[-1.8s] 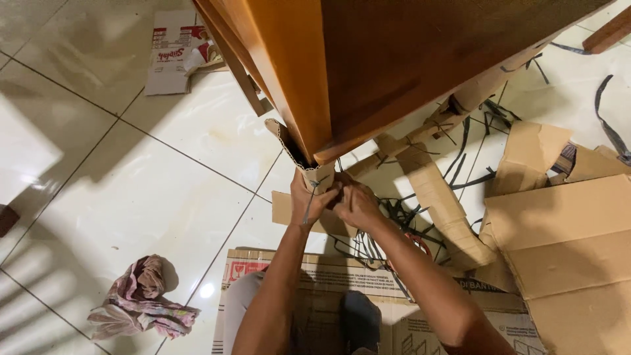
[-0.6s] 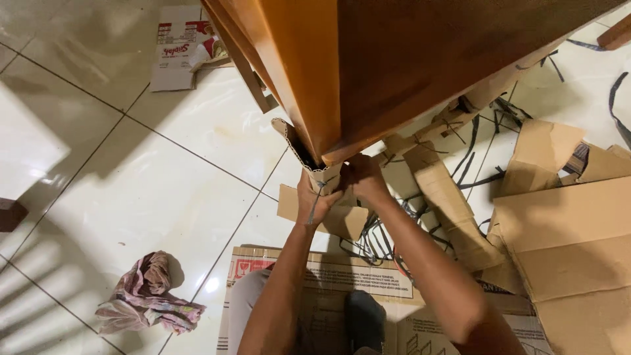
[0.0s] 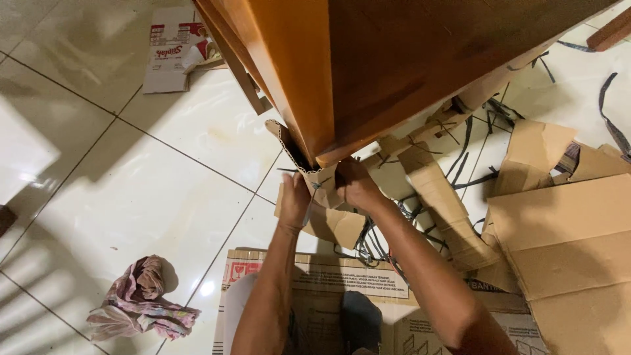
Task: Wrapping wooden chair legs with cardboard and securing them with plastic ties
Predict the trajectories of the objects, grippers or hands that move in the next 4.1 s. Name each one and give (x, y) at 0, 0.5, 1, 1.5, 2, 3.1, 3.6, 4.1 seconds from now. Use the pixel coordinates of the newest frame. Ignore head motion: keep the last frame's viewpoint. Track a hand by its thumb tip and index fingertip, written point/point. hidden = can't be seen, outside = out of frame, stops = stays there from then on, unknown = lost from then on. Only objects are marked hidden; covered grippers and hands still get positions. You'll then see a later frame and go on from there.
black plastic tie string: (288, 173) (342, 202) (324, 203) (317, 206) (320, 213) (357, 229) (323, 215) (320, 217)
left hand: (290, 169)/(315, 153) (288, 164)/(308, 157) (284, 181)/(303, 169) (304, 204)/(305, 192) (312, 202)/(321, 212) (314, 206)/(322, 216) (312, 216)/(322, 227) (321, 225)/(327, 221)
right hand: (339, 179)/(331, 175) (347, 196)/(344, 193) (330, 202)/(331, 202) (326, 198)/(326, 202) (328, 222)/(318, 217) (399, 202)/(394, 204) (330, 216)/(329, 206) (318, 210)/(314, 205)

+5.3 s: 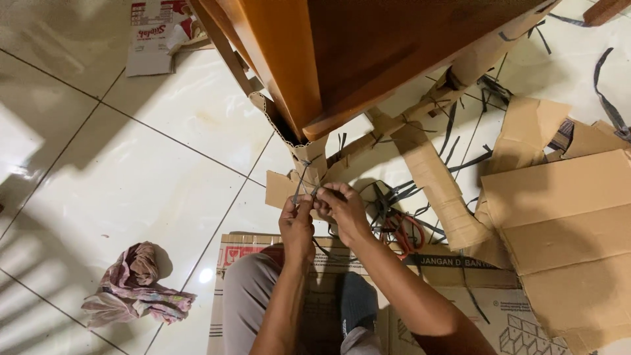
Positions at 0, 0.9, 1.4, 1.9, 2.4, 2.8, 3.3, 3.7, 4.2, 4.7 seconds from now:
black plastic tie string: (314, 198) (317, 196) (314, 200) (320, 188) (308, 183) (310, 183) (307, 187) (310, 188) (317, 199) (310, 192)
left hand: (311, 197)/(312, 199) (315, 199)/(314, 199) (298, 184)/(305, 203) (276, 163)/(290, 176) (252, 148)/(271, 164) (257, 134)/(271, 144) (247, 146)/(265, 157) (297, 177)/(294, 181) (315, 189)/(316, 189) (315, 192)/(313, 190)
right hand: (318, 190)/(322, 190) (324, 190)/(323, 189) (331, 186)/(331, 192) (343, 182)/(337, 181) (315, 180)/(332, 202) (320, 189)/(320, 203) (325, 189)/(322, 196) (323, 189)/(323, 202) (322, 195)/(317, 198) (311, 196)/(316, 188)

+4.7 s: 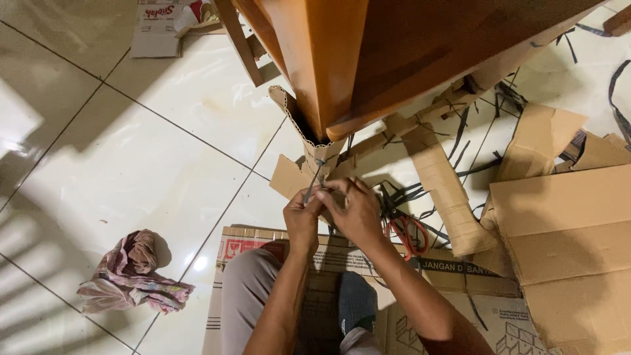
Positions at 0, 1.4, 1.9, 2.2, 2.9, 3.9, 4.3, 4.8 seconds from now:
left hand: (324, 191)/(321, 189) (314, 182)/(322, 189) (317, 180)/(317, 184) (316, 182)/(318, 186) (318, 185)/(318, 187) (313, 183)/(316, 184) (304, 169)/(310, 172) (325, 185)/(327, 189)
right hand: (320, 195)/(326, 188) (325, 194)/(317, 193) (321, 200)/(316, 202) (320, 204)/(315, 204) (323, 185)/(322, 183) (321, 191)/(322, 188) (331, 195)/(325, 190) (337, 202)/(330, 197)

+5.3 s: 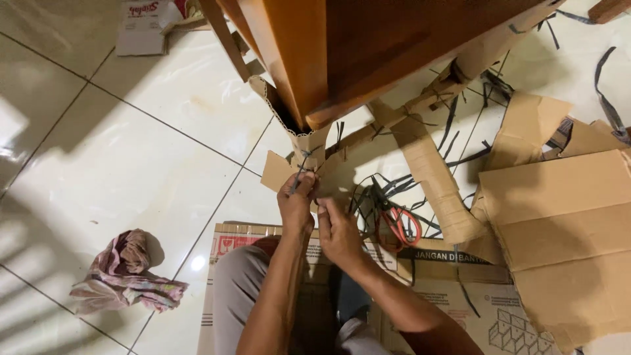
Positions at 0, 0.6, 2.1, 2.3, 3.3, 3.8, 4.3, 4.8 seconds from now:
red-handled scissors: (395, 217) (395, 217) (344, 215) (336, 206) (378, 216) (399, 214) stops
black plastic tie string: (315, 198) (314, 192) (305, 194) (304, 192) (342, 224) (349, 217) (352, 206) (344, 187)
small notched cardboard piece: (282, 175) (282, 175) (282, 175) (282, 175) (282, 175) (282, 175) (304, 191) (309, 185)
left hand: (313, 176)/(313, 178) (314, 196)/(319, 197) (304, 199)/(304, 191) (301, 198)/(302, 189) (319, 212)/(321, 212) (340, 218)/(337, 216) (305, 207)/(280, 189) (327, 190)/(274, 157)
right hand: (321, 209)/(314, 203) (353, 222)/(343, 220) (341, 227)/(343, 212) (333, 217)/(336, 206) (375, 225)/(376, 209) (357, 218)/(356, 212) (332, 206)/(343, 198) (336, 183)/(340, 191)

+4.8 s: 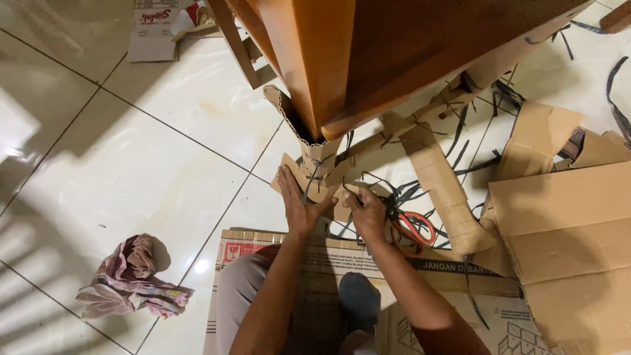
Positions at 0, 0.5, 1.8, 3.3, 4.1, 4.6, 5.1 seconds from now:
black plastic tie string: (353, 195) (360, 190) (356, 212) stops
left hand: (337, 198)/(284, 164) (333, 205)/(301, 155) (298, 192)/(286, 193) (283, 177)/(292, 196) (285, 184)/(306, 177) (286, 189)/(301, 190) (277, 173)/(295, 188)
right hand: (345, 191)/(349, 199) (342, 186)/(352, 195) (328, 202)/(338, 209) (332, 218)/(338, 213) (338, 200)/(339, 214) (334, 199)/(338, 205) (330, 192)/(338, 202)

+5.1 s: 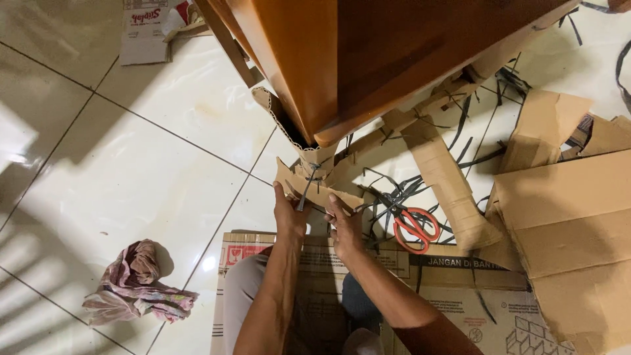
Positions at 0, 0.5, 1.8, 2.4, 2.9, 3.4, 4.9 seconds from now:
black plastic tie string: (359, 210) (357, 213) (351, 209) (355, 181) (347, 186) (347, 187) (355, 198)
small notched cardboard piece: (315, 193) (319, 189) (317, 184) (334, 180) (331, 180) (328, 181) (340, 181)
left hand: (274, 177)/(294, 191) (287, 171)/(298, 182) (297, 171)/(308, 180) (339, 187)/(319, 161) (339, 196)/(333, 172) (331, 188)/(319, 200) (339, 195)/(321, 187)
right hand: (329, 193)/(338, 203) (329, 198)/(335, 197) (334, 173)/(336, 169) (342, 182)/(348, 180) (343, 187)/(340, 185) (350, 183)/(347, 178) (341, 199)/(347, 195)

